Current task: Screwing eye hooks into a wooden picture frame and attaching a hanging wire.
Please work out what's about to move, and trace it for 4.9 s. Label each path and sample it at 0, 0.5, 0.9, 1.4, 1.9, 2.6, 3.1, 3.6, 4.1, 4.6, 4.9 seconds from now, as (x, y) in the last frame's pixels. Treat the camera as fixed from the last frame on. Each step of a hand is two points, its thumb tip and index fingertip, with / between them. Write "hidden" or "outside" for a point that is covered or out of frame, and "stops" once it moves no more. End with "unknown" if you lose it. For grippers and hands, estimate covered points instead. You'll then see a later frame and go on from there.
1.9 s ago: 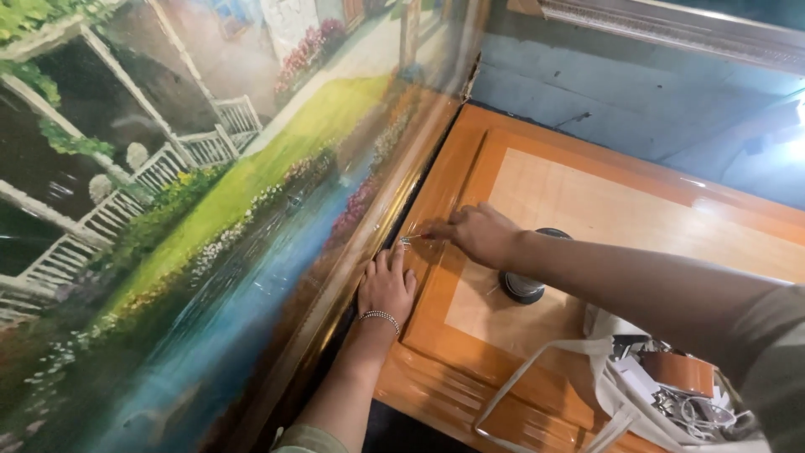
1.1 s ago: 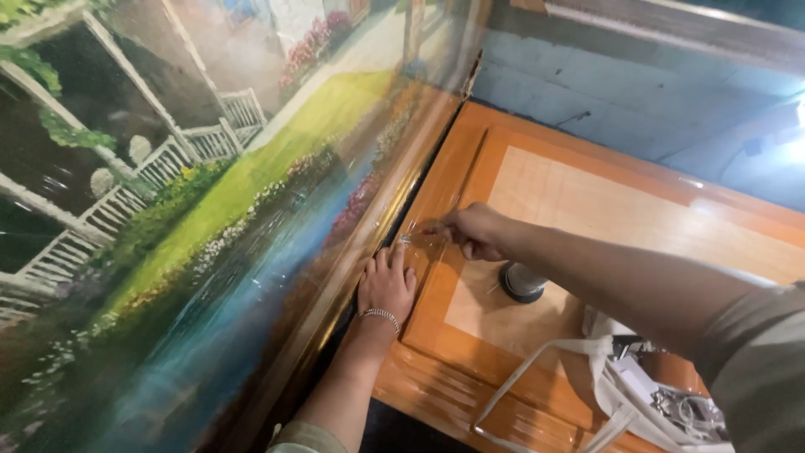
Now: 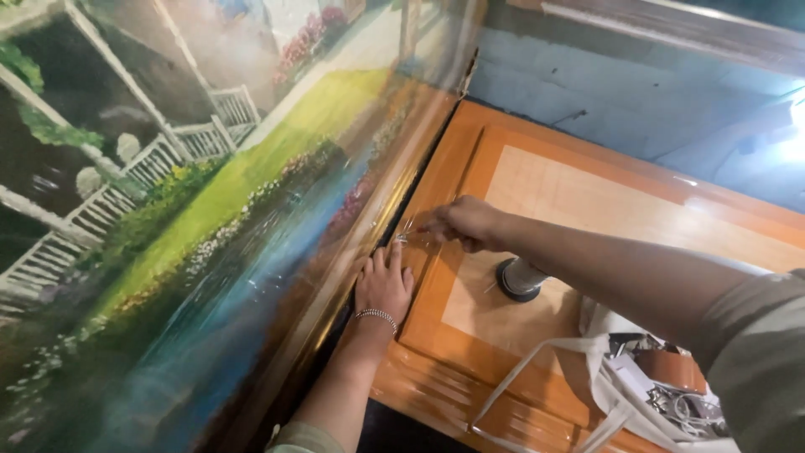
left hand: (408, 272)/(396, 242) (409, 271)/(397, 241) (408, 271)/(396, 242) (407, 271)/(396, 241) (408, 271)/(397, 240) (409, 270)/(397, 241) (410, 270)/(397, 240) (418, 260)/(388, 238) (418, 249)/(394, 237) stops
right hand: (432, 215)/(432, 236) (445, 222)/(450, 239) (435, 241)/(425, 235) (457, 231)/(432, 229) (454, 238)/(438, 222) (437, 239)/(434, 236) (444, 230)/(437, 227) (441, 230)/(446, 217) (446, 236)/(448, 239) (440, 236)/(445, 210) (434, 231)/(427, 231)

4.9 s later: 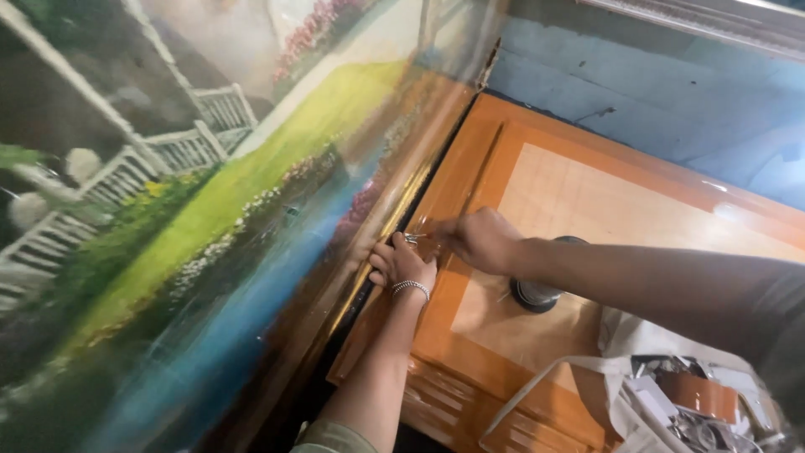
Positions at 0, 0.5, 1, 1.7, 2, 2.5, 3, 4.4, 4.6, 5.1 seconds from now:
red-handled screwdriver: (435, 234) (434, 235) (437, 229) (437, 230) (431, 230) (434, 229) (431, 222) outside outside (796, 417)
white cloth tool bag: (682, 390) (682, 390) (682, 390) (682, 390) (682, 390) (682, 390) (682, 390) (800, 448) outside outside
left hand: (434, 256)/(400, 239) (432, 256)/(398, 238) (434, 253)/(400, 236) (435, 254)/(400, 238) (432, 257)/(402, 239) (434, 254)/(401, 238) (431, 256)/(401, 238) (646, 390)/(616, 349) (666, 347)/(641, 331) (751, 399)/(705, 358)
right hand: (446, 239)/(439, 238) (457, 236)/(462, 237) (445, 227)/(454, 210) (443, 235)/(442, 212) (448, 236)/(441, 236) (441, 243)/(440, 213) (427, 225)/(424, 218) (772, 413)/(798, 385) (773, 413)/(774, 381) outside

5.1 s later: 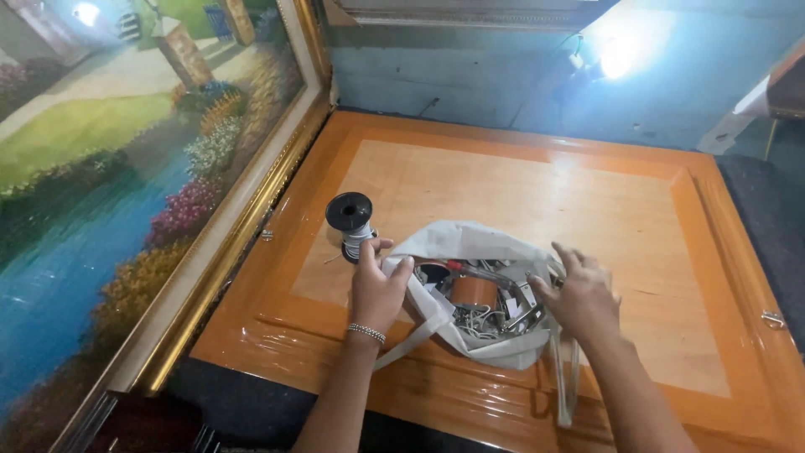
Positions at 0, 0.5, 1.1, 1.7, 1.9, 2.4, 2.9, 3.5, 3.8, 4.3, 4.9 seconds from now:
white cloth tool bag: (475, 292) (505, 260) (456, 183) (466, 195) stops
black spool of white cord: (353, 226) (353, 226) (353, 226) (384, 255) (397, 266) (432, 268) (452, 263) (464, 267) stops
length of white cord: hidden hidden hidden hidden hidden hidden (487, 221) (613, 180) (543, 212) (553, 169) (666, 294)
left hand: (413, 258)/(392, 242) (434, 161)/(430, 138) (373, 113)/(357, 102) (386, 234)/(370, 227) (389, 225)/(385, 232) (427, 241)/(404, 232) (481, 261)/(463, 194) (487, 217)/(476, 221) (493, 196)/(495, 206) (480, 179)/(484, 188) (485, 186)/(482, 194)
right hand: (533, 285)/(554, 242) (567, 218)/(560, 217) (498, 154)/(513, 142) (395, 264)/(390, 238) (419, 276)/(412, 261) (472, 295)/(474, 287) (491, 218)/(485, 216) outside (616, 233)/(638, 211) (611, 157)/(605, 180) (702, 219)/(724, 211)

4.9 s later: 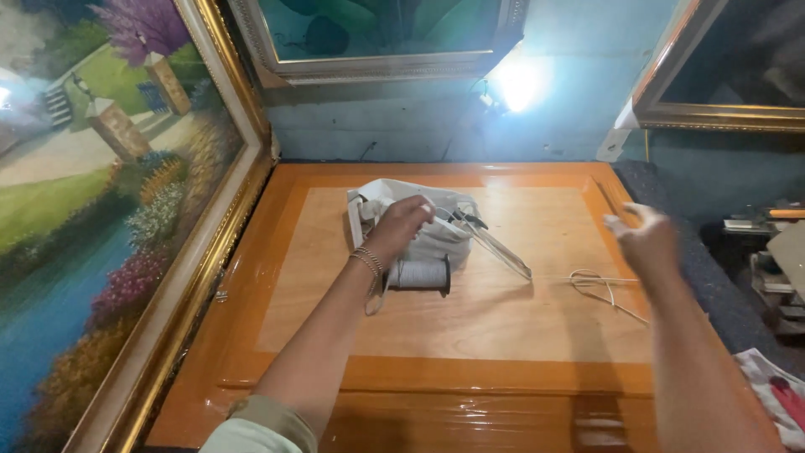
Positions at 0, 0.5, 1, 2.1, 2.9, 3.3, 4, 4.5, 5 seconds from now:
length of white cord: (591, 283) (488, 173) (529, 192) (382, 286) (568, 249) (616, 246) (559, 267) (242, 294) (215, 298)
left hand: (429, 215)/(428, 222) (427, 163)/(410, 185) (348, 179)/(342, 201) (215, 294)/(216, 299) (535, 239)/(522, 252) (501, 229)/(492, 244) (401, 239)/(395, 250) (212, 332)/(217, 332) (192, 331)/(199, 327)
right hand: (607, 217)/(622, 208) (550, 170)/(539, 183) (684, 181)/(668, 192) (502, 244)/(496, 250) (590, 248)/(590, 261) (746, 251)/(753, 264) (620, 232)/(611, 231) (273, 297)/(270, 293) (228, 300)/(237, 300)

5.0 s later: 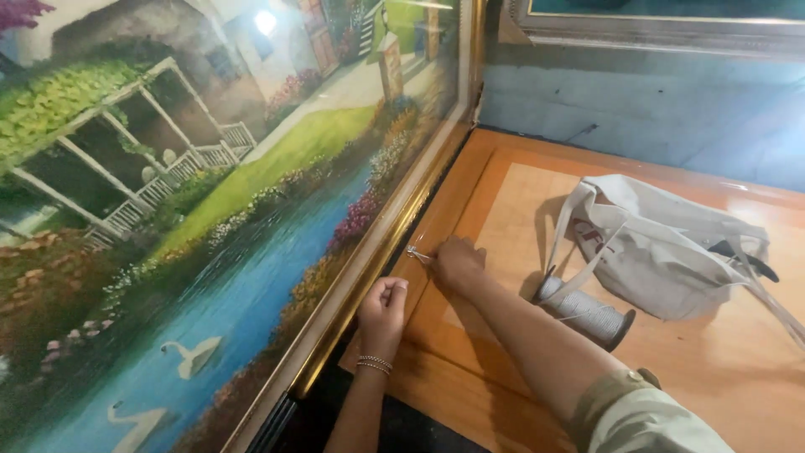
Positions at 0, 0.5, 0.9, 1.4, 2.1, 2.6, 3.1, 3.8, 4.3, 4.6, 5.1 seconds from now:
black spool of white cord: (584, 312) (584, 312) (584, 312) (584, 312) (584, 312) (584, 312) (584, 312) (766, 340) (760, 308) outside outside
length of white cord: (420, 257) (663, 196) outside outside outside outside outside outside outside outside outside
left hand: (403, 285)/(407, 283) (693, 244)/(688, 234) (763, 268)/(743, 271) outside (798, 260)/(785, 276) outside (798, 260)/(789, 266) outside/(796, 291) (702, 328)/(706, 271) outside (791, 248)/(780, 266)
right hand: (427, 261)/(431, 263) (678, 215)/(655, 225) outside outside outside outside outside outside outside outside outside

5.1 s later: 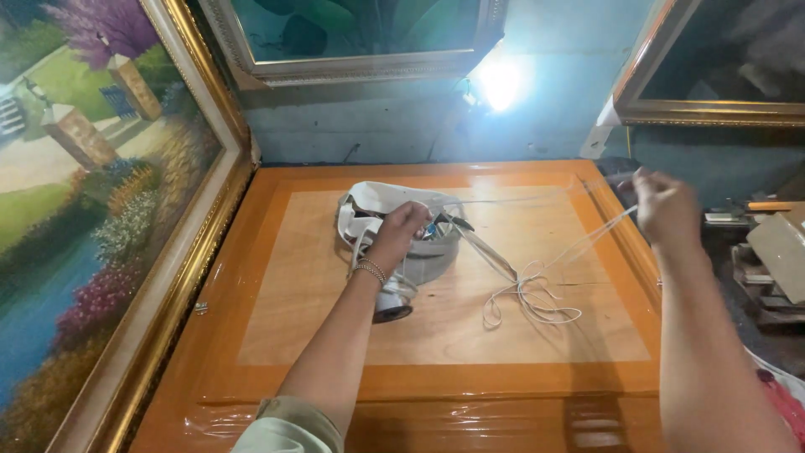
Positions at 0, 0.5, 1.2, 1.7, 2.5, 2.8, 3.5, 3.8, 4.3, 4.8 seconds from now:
black spool of white cord: (391, 297) (391, 297) (240, 391) (441, 271) (436, 259) (451, 262) (483, 263) (474, 263) stops
length of white cord: (538, 287) (511, 289) (516, 292) (527, 289) (558, 287) (560, 289) (573, 300) (564, 303) (516, 300) (572, 307)
left hand: (425, 208)/(428, 222) (452, 230)/(449, 242) (232, 347)/(202, 348) (451, 250)/(449, 237) (442, 256)/(449, 238) (458, 264)/(465, 245) (477, 268)/(495, 243) (449, 320)/(441, 294) (459, 260)/(464, 258) (548, 266)/(564, 266)
right hand: (639, 173)/(623, 192) (476, 226)/(470, 239) (415, 266)/(414, 279) (570, 270)/(560, 279) (740, 266)/(723, 269) (782, 219)/(777, 235) (652, 262)/(634, 271) (617, 255)/(607, 263) (519, 270)/(511, 279) (581, 318)/(568, 326)

